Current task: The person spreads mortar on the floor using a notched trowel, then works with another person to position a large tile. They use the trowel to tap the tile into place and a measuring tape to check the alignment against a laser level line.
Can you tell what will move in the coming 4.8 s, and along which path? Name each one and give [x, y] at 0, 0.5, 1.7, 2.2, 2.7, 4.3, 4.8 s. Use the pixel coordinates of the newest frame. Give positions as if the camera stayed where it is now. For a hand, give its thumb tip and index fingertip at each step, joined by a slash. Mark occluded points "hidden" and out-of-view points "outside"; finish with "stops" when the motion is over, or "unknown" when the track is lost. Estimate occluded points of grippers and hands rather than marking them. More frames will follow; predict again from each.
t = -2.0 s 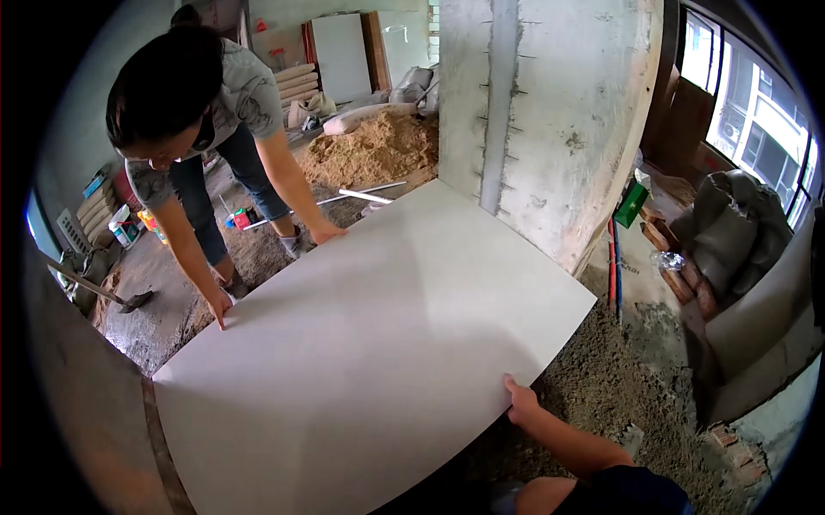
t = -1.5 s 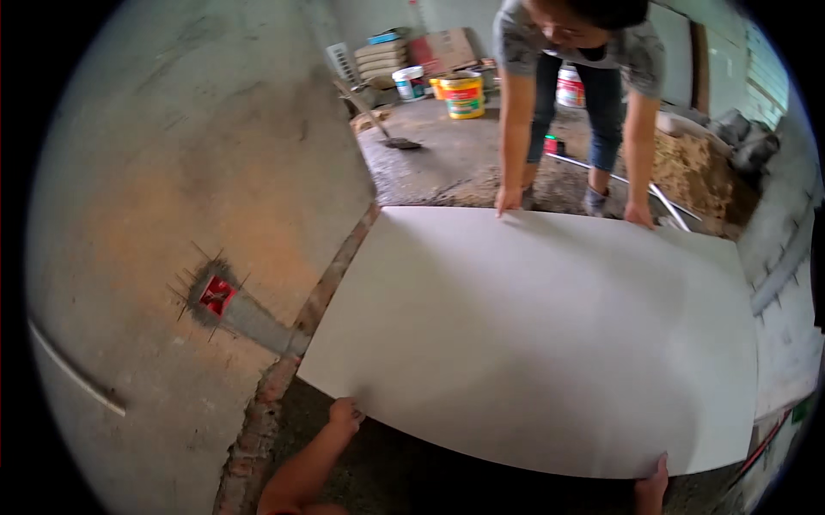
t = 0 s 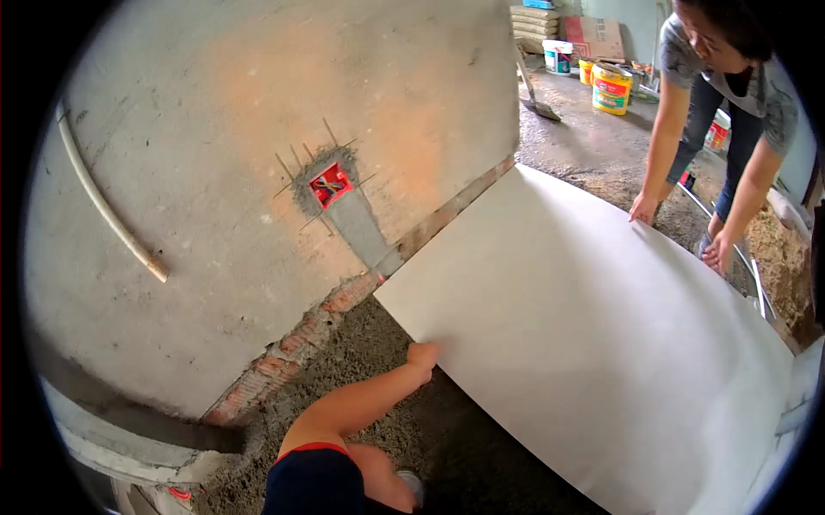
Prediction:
large white floor tile: [593, 337] [607, 343] [694, 385] [696, 385] [693, 393] [669, 362] [660, 332]
left hand: [440, 345]/[439, 347] [432, 347]/[430, 347] [467, 369]/[474, 377] [468, 373]/[471, 381] [466, 369]/[468, 373] [487, 376]/[490, 372] [504, 361]/[506, 357]
right hand: outside/[645, 508] [649, 513]/[648, 504] outside outside outside outside unknown

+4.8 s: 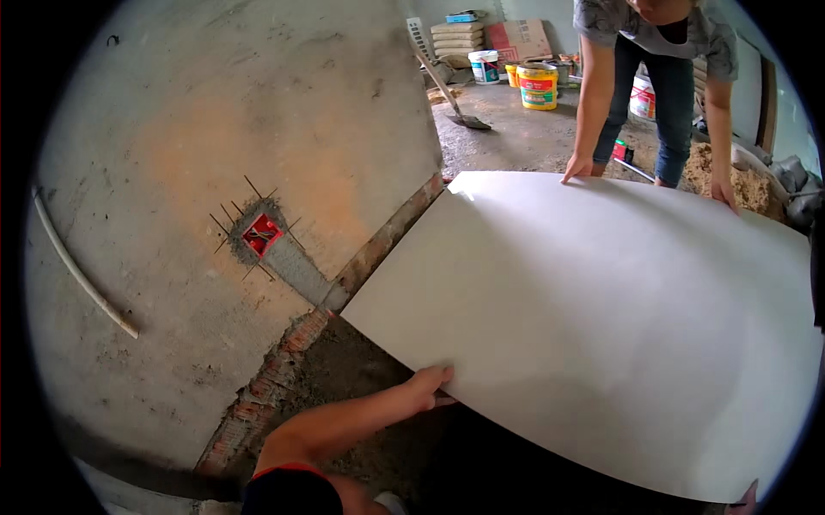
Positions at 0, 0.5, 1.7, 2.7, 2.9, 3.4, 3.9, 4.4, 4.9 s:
large white floor tile: [612, 309] [615, 270] [699, 268] [634, 252] [619, 246] [617, 247] [685, 276] [686, 286] [676, 294]
left hand: [453, 370]/[457, 367] [477, 325]/[480, 322] [480, 295]/[483, 295] [499, 318]/[497, 310] [500, 310]/[498, 309] [498, 305]/[497, 304] [479, 300]/[483, 297] [475, 297]/[478, 293] [479, 306]/[475, 302]

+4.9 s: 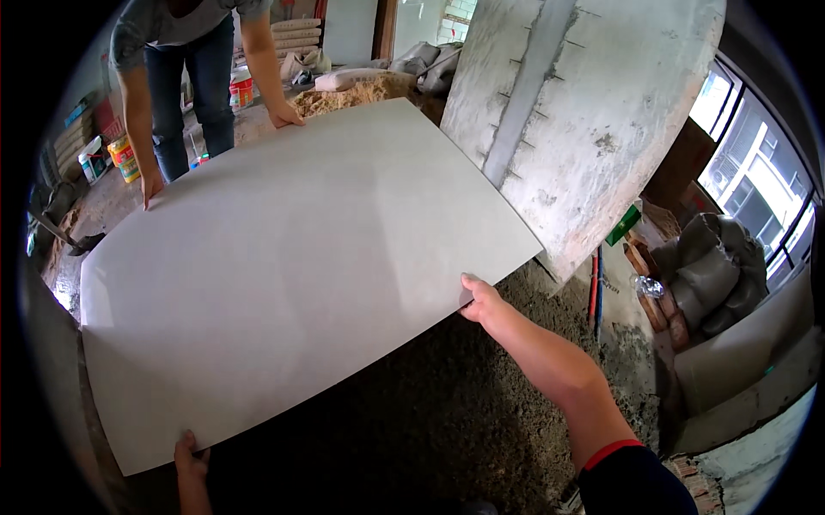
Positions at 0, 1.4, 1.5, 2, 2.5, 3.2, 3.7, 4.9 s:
large white floor tile: [303, 257] [296, 288] [294, 289] [302, 298] [316, 318] [316, 352] [303, 358] [287, 370]
left hand: [186, 432]/[184, 429] [193, 437]/[189, 431] [193, 438]/[189, 432] [199, 456]/[196, 449] [222, 500]/[210, 482] outside outside outside
right hand: [463, 275]/[461, 275] [447, 289]/[447, 295] [446, 290]/[445, 296] [458, 300]/[455, 305] [479, 329]/[475, 333] [511, 364]/[506, 367] [511, 371]/[500, 366] [517, 356]/[513, 360]

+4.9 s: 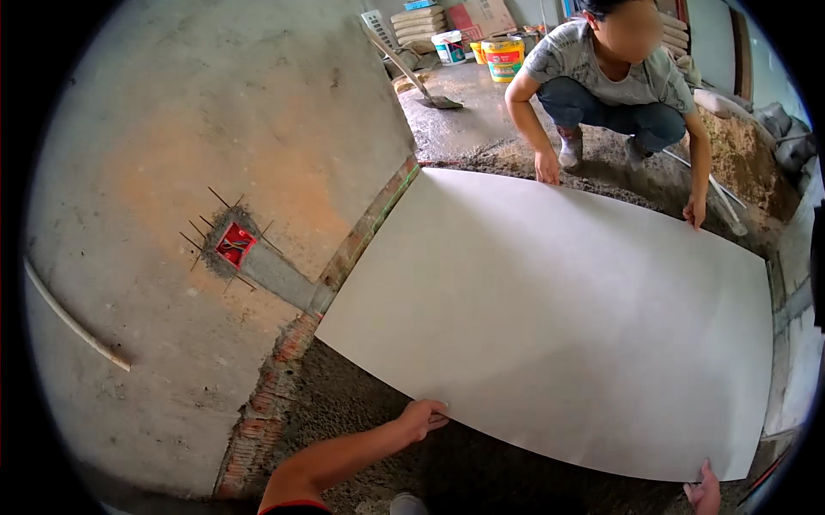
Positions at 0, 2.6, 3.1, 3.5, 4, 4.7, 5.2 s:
left hand: [443, 405]/[443, 402] [308, 428]/[313, 404] [449, 284]/[416, 271] [604, 272]/[580, 245] [593, 259]/[580, 234] [681, 260]/[671, 235] [683, 272]/[674, 246]
right hand: [708, 460]/[701, 461] [749, 463]/[755, 462] [697, 394]/[718, 388] [689, 328]/[711, 322] [701, 311]/[718, 310] [686, 329]/[700, 334] [704, 330]/[716, 321]

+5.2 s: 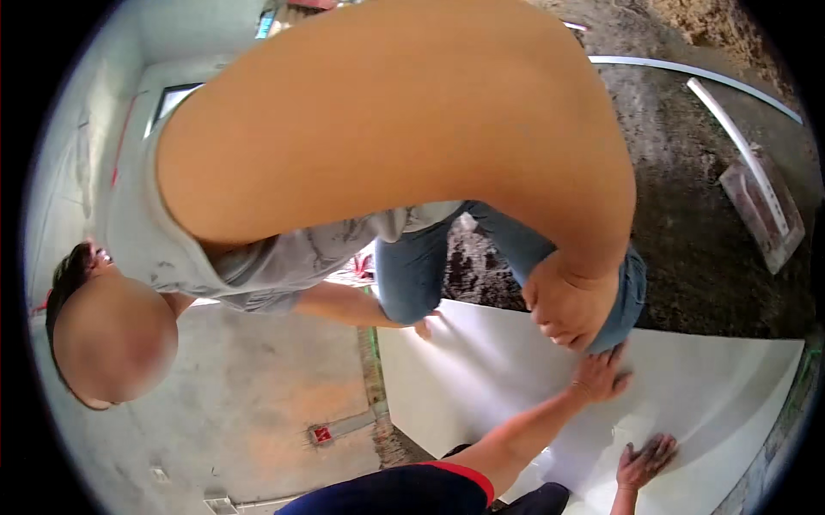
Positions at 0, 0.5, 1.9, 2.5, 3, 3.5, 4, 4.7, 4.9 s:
rectangular tapping trowel with wooden handle: [761, 206] [761, 206] [761, 206] [757, 190] [738, 411] [625, 505] [650, 505] [684, 502] [690, 497]
left hand: [626, 376]/[619, 335] [626, 377]/[622, 339] [616, 371]/[610, 327] [619, 379]/[614, 335] [619, 367]/[616, 324] [598, 388]/[594, 358] [551, 458]/[541, 439] [621, 492]/[644, 482] outside
right hand: [634, 447]/[661, 436] [635, 446]/[664, 435] [752, 278]/[756, 270] [748, 130]/[738, 141] [667, 505]/[689, 494] outside outside outside outside

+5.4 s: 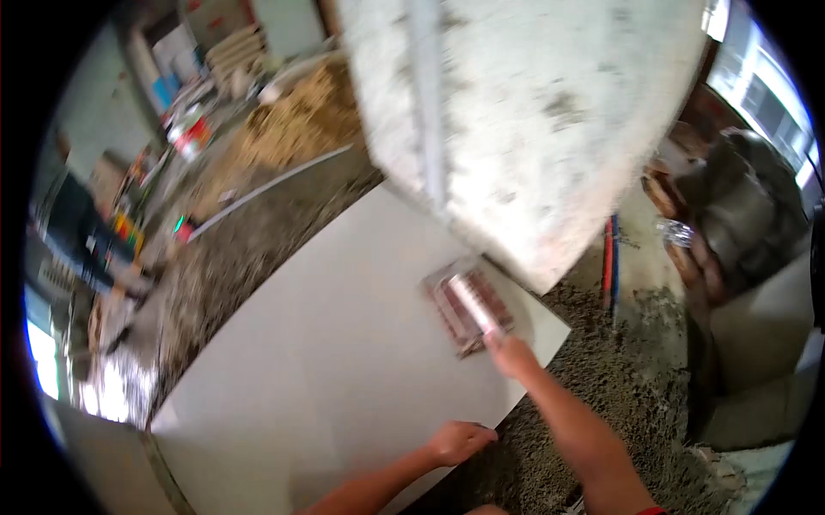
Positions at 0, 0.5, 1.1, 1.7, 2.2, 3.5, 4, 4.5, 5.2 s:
rectangular tapping trowel with wooden handle: [469, 306] [463, 327] [457, 326] [322, 352] [333, 356] [372, 373] [459, 438] [242, 455] [185, 502]
left hand: [490, 425]/[487, 421] [696, 182]/[719, 108] [316, 391]/[282, 374] [309, 397]/[279, 388] [313, 403]/[284, 392] [310, 408]/[289, 393] [331, 427]/[316, 414] outside outside
right hand: [488, 334]/[499, 346] [471, 355]/[479, 379] [475, 364]/[485, 378] [358, 376]/[388, 390] [351, 363]/[374, 382] [415, 394]/[437, 418] [489, 463]/[502, 465] [290, 473]/[320, 486] [219, 514]/[241, 514]

